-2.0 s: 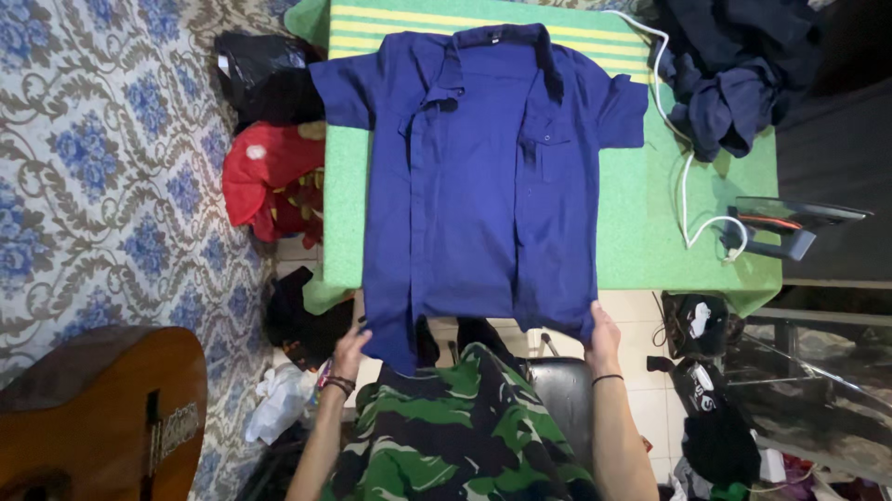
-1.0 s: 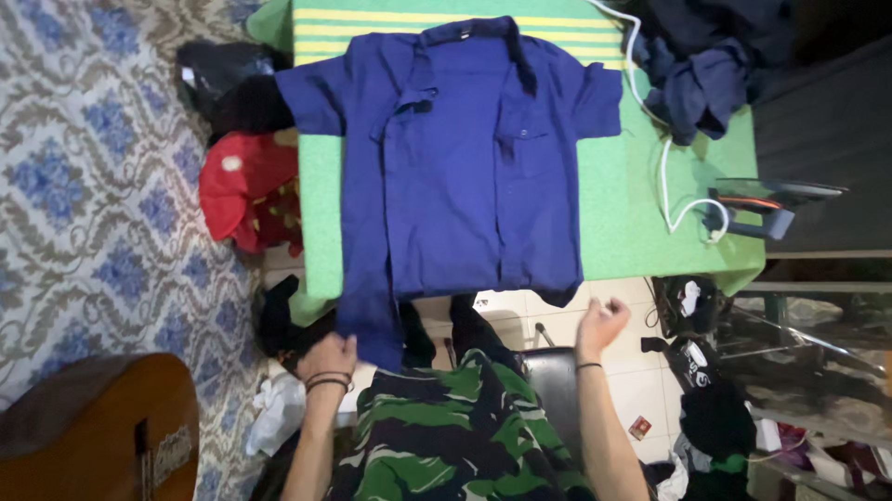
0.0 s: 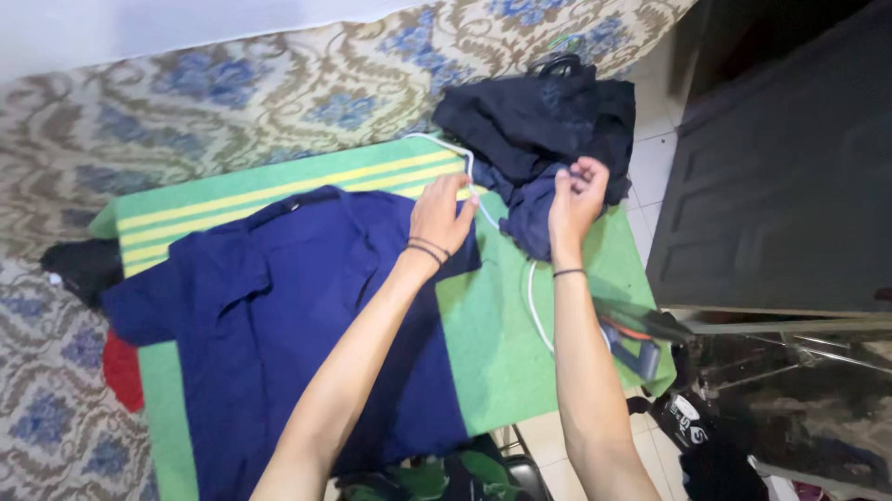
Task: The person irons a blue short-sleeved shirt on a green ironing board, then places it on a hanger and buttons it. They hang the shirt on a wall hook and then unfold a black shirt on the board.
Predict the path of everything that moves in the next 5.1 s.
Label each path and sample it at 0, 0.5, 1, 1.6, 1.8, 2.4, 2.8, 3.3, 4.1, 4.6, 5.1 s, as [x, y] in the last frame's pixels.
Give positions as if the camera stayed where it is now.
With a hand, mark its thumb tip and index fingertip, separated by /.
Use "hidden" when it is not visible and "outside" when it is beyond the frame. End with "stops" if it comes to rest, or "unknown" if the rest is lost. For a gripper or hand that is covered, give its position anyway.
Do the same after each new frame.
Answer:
bunch of black, blue and green hangers: [555, 70] [555, 70] [578, 75] [574, 78] [575, 78] [568, 85] [543, 76] [538, 49] [560, 97] [555, 98] [548, 101]
left hand: [475, 199]/[468, 181] [547, 90]/[543, 60] [569, 85]/[566, 71] [572, 72]/[568, 68] [574, 74]/[571, 72] [570, 80]/[566, 80] [541, 63]/[538, 60] [545, 6]/outside [557, 27]/[556, 29] [552, 69]/[546, 37] [520, 90]/[508, 96]
right hand: [561, 172]/[581, 160] [599, 55]/[608, 46] [594, 53]/[586, 58] [581, 62]/[576, 71] [580, 52]/[578, 61] [579, 58]/[576, 67] [556, 79]/[551, 63] [549, 34]/[554, 9] [585, 58]/[579, 35] [568, 81]/[574, 64] [567, 103]/[586, 71]

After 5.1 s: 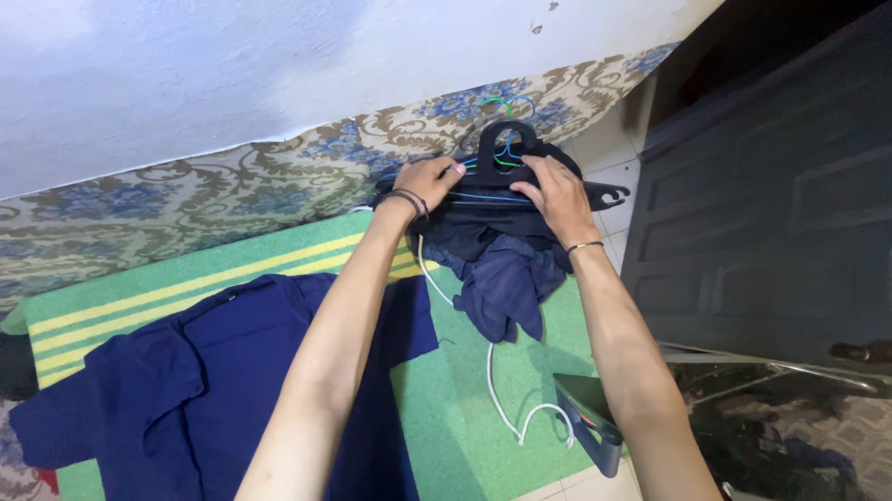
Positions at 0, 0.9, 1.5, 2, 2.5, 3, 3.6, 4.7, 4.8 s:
blue short-sleeved shirt: [254, 411] [254, 411] [254, 411] [256, 438] [192, 486] [190, 486] [191, 467] [271, 421] [288, 409]
black plastic hanger: [502, 173] [529, 176] [357, 349] [323, 340] [243, 321] [239, 330] [160, 354] [170, 329] [170, 329]
bunch of black, blue and green hangers: [491, 184] [491, 166] stops
left hand: [464, 169]/[454, 170] [388, 172]/[396, 159] [245, 384]/[197, 377] [212, 342]/[199, 334] [200, 399]/[186, 383] [151, 368]/[132, 334] [138, 355]/[140, 342] [197, 304]/[196, 291] [204, 297]/[201, 285]
right hand: [510, 184]/[526, 155] [571, 186]/[576, 170] [383, 348]/[385, 334] [350, 345]/[355, 331] [267, 328]/[264, 319] [260, 334]/[256, 326] [309, 311]/[322, 297] [300, 336]/[305, 310] [308, 331]/[314, 308]

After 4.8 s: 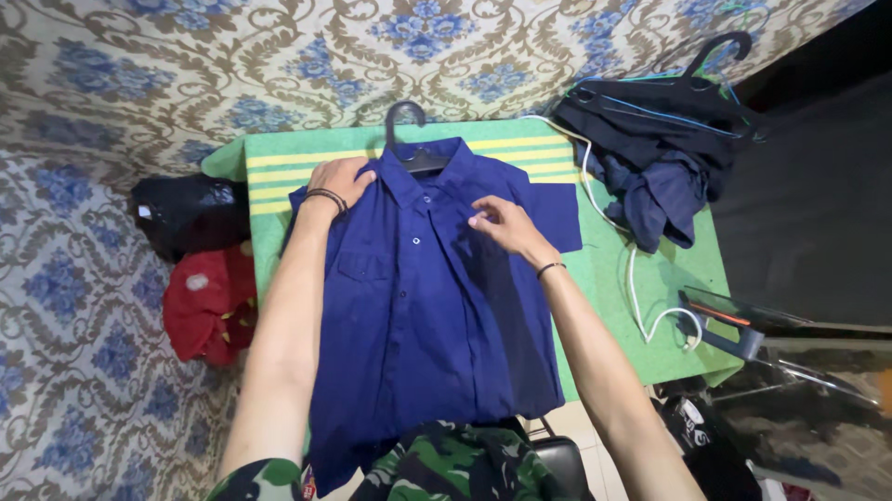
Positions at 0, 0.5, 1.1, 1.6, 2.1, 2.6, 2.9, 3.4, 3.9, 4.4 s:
left hand: [373, 174]/[367, 165] [392, 215]/[391, 212] [417, 221]/[422, 206] [428, 211]/[429, 205] [433, 202]/[433, 195] [434, 203]/[433, 198] [432, 205]/[433, 199] [432, 207]/[432, 200] [434, 208]/[433, 204] [435, 212]/[433, 209]
right hand: [471, 222]/[474, 206] [448, 237]/[456, 231] [440, 208]/[443, 197] [453, 203]/[453, 195] [448, 211]/[447, 204] stops

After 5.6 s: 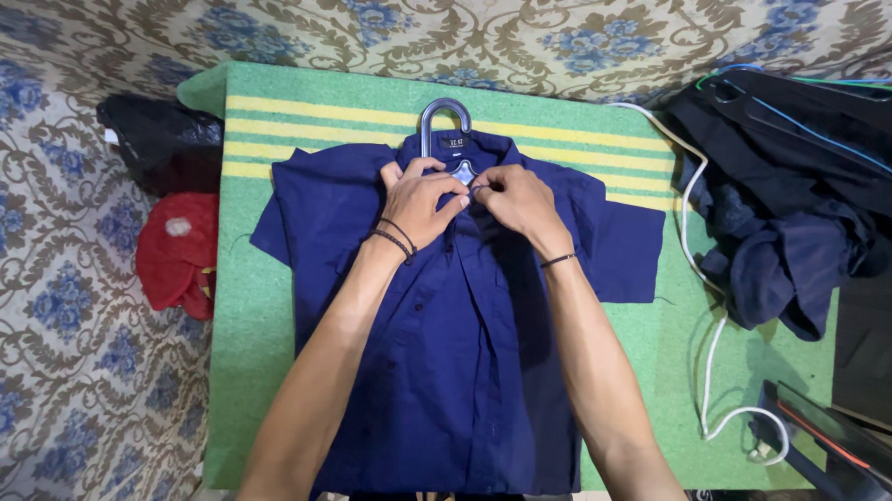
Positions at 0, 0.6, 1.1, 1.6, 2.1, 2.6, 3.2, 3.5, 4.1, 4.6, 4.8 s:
left hand: [465, 203]/[461, 197] [463, 199]/[460, 193] [464, 194]/[461, 190] [462, 191]/[459, 190] [464, 187]/[462, 189] [446, 258]/[441, 247] [454, 251]/[450, 245] [454, 248]/[451, 248] [464, 245]/[466, 245] [471, 247]/[474, 247] [474, 249]/[477, 247]
right hand: [480, 194]/[479, 191] [480, 194]/[491, 177] [473, 199]/[474, 200] [471, 196]/[471, 204] [478, 196]/[479, 197] [454, 259]/[467, 241] [479, 243]/[477, 243] [486, 248]/[482, 247] [484, 254]/[478, 254] stops

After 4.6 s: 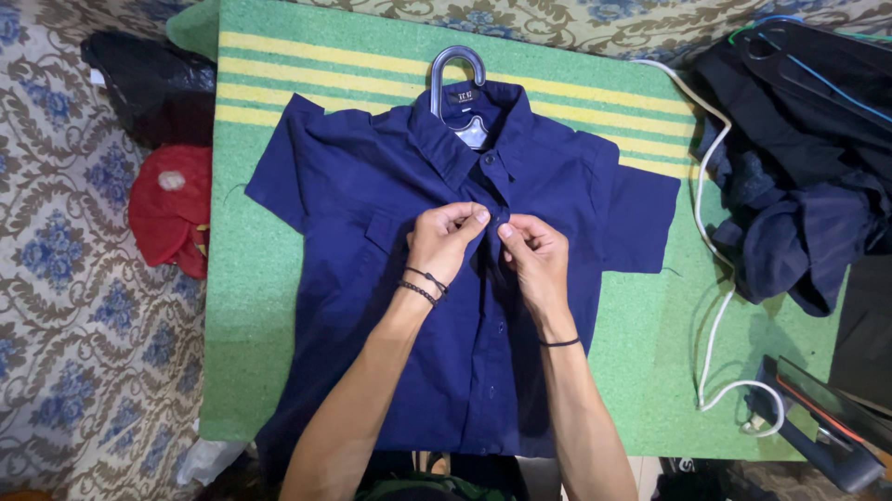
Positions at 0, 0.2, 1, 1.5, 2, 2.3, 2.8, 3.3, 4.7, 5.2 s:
left hand: [485, 213]/[487, 214] [488, 215]/[490, 214] [491, 217]/[489, 217] [494, 216]/[484, 212] [487, 216]/[483, 211] [482, 216]/[479, 213] [472, 209]/[474, 200] [455, 278]/[452, 265] [477, 286]/[472, 284] [474, 282]/[476, 281]
right hand: [502, 226]/[499, 221] [501, 227]/[497, 220] [510, 227]/[502, 221] [500, 223]/[499, 217] [501, 222]/[496, 222] [497, 223]/[493, 225] [498, 224]/[497, 206] [501, 279]/[507, 270] [487, 297]/[482, 289] [489, 287]/[480, 283]

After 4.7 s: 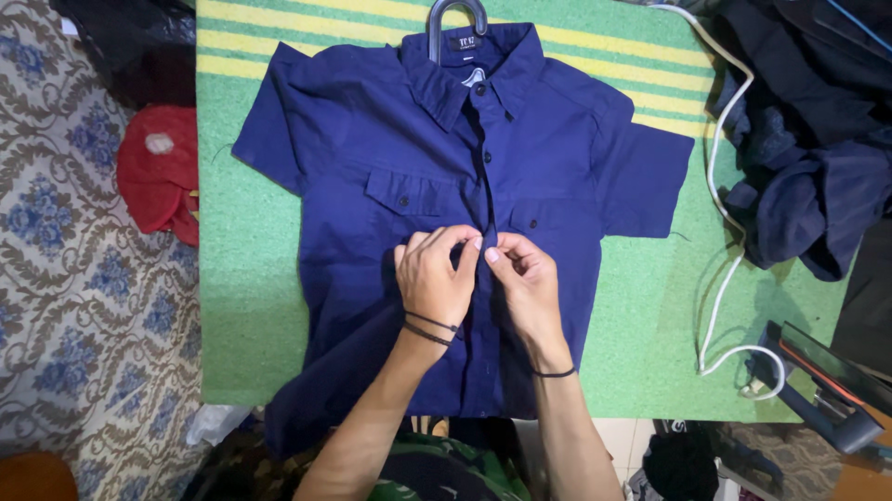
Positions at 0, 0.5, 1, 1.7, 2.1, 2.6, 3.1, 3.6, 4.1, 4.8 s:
right hand: [489, 252]/[484, 244] [491, 241]/[482, 238] [492, 245]/[487, 239] [498, 244]/[493, 237] [499, 235]/[493, 233] [496, 233]/[489, 233] [493, 237]/[490, 237] [499, 236]/[498, 232] [503, 239]/[503, 232] [499, 240]/[495, 232]

